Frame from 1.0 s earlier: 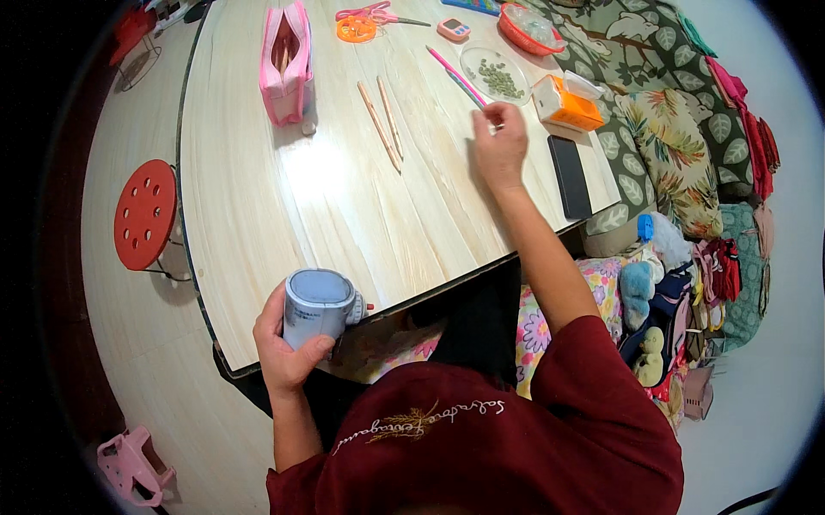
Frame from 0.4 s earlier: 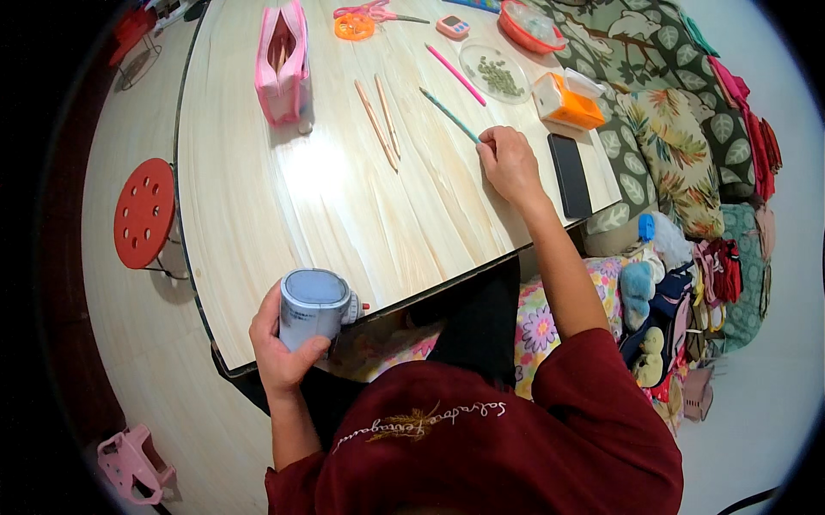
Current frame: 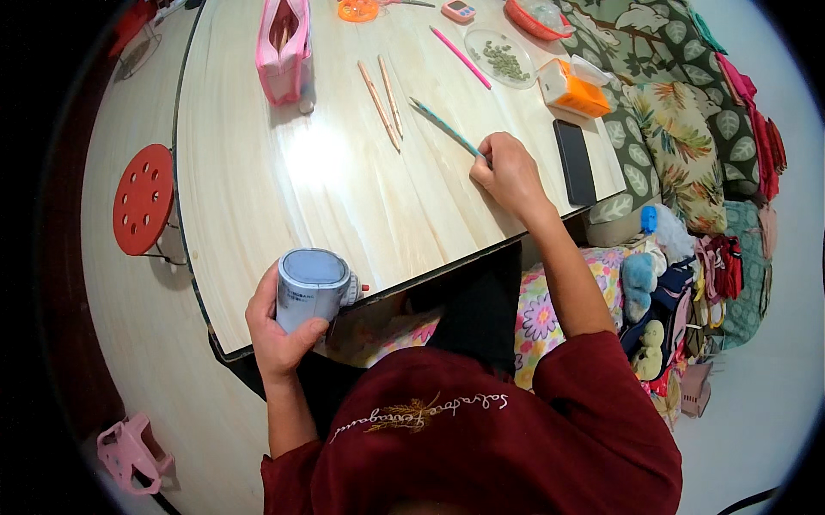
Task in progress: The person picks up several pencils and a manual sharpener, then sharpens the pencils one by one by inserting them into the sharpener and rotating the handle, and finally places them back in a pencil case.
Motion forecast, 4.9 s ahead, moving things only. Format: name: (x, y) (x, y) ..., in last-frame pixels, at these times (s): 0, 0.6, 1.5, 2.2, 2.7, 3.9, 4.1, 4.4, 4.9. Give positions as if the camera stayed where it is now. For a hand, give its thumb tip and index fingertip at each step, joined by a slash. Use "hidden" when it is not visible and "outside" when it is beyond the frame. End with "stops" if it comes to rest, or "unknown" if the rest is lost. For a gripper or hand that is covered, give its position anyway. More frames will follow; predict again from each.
light blue hand-crank pencil sharpener: (313, 290) (312, 289) (403, 364) (424, 359) (536, 302) (558, 305) stops
teal patterned pencil: (450, 131) (443, 141) (427, 424) (389, 376) (509, 246) (540, 255) stops
left hand: (323, 321)/(292, 255) (319, 322)/(289, 257) (409, 384)/(395, 342) (434, 392)/(415, 334) (554, 319)/(533, 301) (566, 309)/(545, 311) stops
right hand: (482, 160)/(488, 154) (479, 171)/(484, 161) (478, 449)/(449, 369) (362, 374)/(373, 335) (539, 333)/(529, 331) (575, 332)/(565, 331) (576, 332)/(566, 331) (577, 328)/(566, 330) (582, 324)/(572, 324)

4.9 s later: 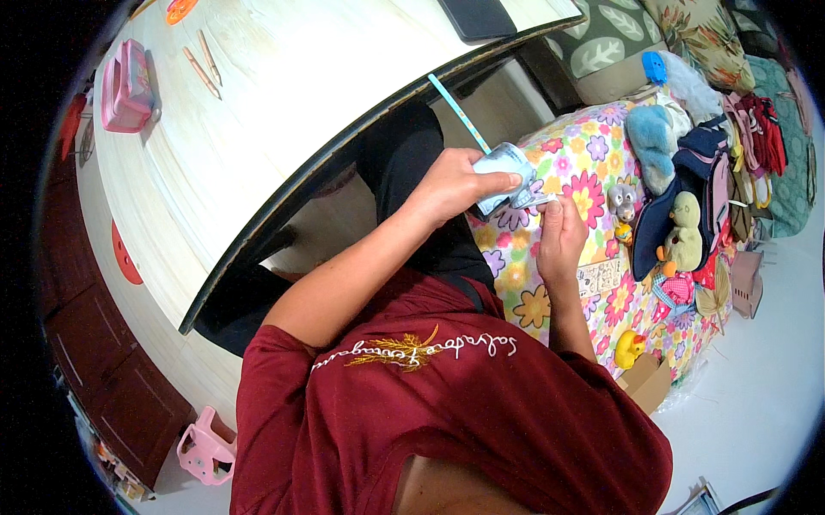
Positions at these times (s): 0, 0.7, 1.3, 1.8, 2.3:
right hand: (552, 203)/(542, 204) (551, 188)/(535, 200) (553, 187)/(536, 207) (548, 206)/(530, 226) (497, 224)/(484, 247)

